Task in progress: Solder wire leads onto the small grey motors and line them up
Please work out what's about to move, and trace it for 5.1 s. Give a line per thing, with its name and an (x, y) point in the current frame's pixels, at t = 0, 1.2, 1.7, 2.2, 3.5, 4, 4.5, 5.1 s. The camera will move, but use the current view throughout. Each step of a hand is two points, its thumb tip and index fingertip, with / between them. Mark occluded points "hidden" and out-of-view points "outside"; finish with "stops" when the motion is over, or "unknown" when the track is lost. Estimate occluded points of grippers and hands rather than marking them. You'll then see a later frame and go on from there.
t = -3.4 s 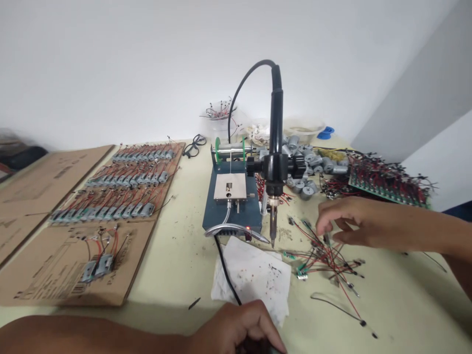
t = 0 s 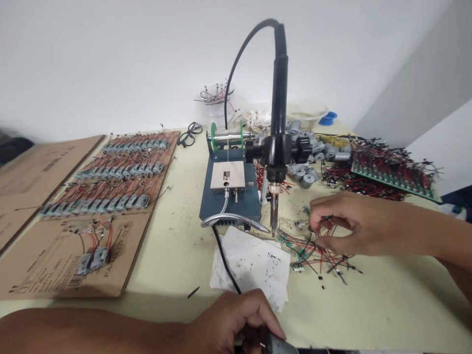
small grey motor: (281, 345) (282, 349) (279, 343) (280, 341) (260, 259) (256, 254) (256, 254) (260, 268)
red and black wire lead: hidden hidden hidden hidden (299, 264) (287, 253) (291, 253) (345, 231)
left hand: outside/(276, 350) outside/(277, 350) outside/(274, 351) outside/(277, 344) (261, 257)/(252, 254) (258, 249)/(251, 252) (259, 254)/(252, 256) (263, 265)/(253, 265)
right hand: (318, 242)/(322, 239) (334, 193)/(337, 201) (315, 209)/(305, 204) unknown

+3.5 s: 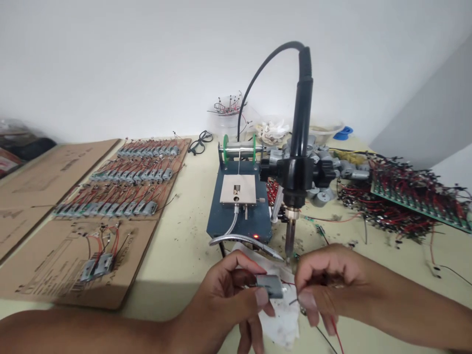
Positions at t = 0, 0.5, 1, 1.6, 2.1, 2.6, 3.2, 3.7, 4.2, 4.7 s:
small grey motor: (269, 286) (265, 280) (265, 280) (269, 297) (271, 297) (268, 286) (266, 276) (266, 275) (266, 275) (268, 268)
red and black wire lead: (313, 298) (300, 283) (304, 283) (369, 268) (346, 318) (308, 295) (299, 275) (300, 271) (299, 272) (299, 262)
left hand: (272, 286)/(260, 277) (269, 276)/(259, 275) (269, 282)/(260, 280) (274, 296)/(261, 291) (275, 292)/(262, 291) (270, 281)/(264, 285) (269, 281)/(259, 276) (271, 279)/(256, 274) (272, 280)/(257, 274) (273, 273)/(261, 271)
right hand: (301, 310)/(302, 309) (290, 305)/(303, 299) (288, 301)/(306, 297) (346, 257)/(356, 283) (342, 310)/(360, 328) (304, 304)/(312, 312) (296, 297)/(302, 292) (290, 290)/(301, 287) (290, 279)/(300, 287) (290, 277)/(299, 277)

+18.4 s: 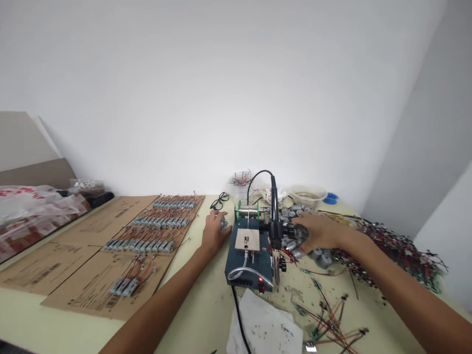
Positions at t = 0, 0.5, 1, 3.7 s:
left hand: (232, 222)/(227, 215) (228, 225)/(223, 213) (221, 225)/(216, 216) (219, 236)/(217, 229)
right hand: (297, 245)/(292, 229) (294, 245)/(292, 233) (290, 234)/(294, 232) (314, 234)/(313, 229)

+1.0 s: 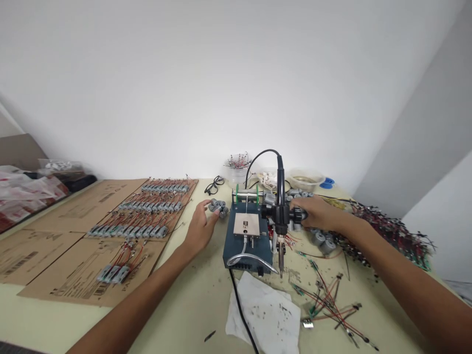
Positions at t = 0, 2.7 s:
left hand: (218, 210)/(213, 201) (215, 221)/(213, 213)
right hand: (289, 218)/(292, 215) (311, 217)/(309, 212)

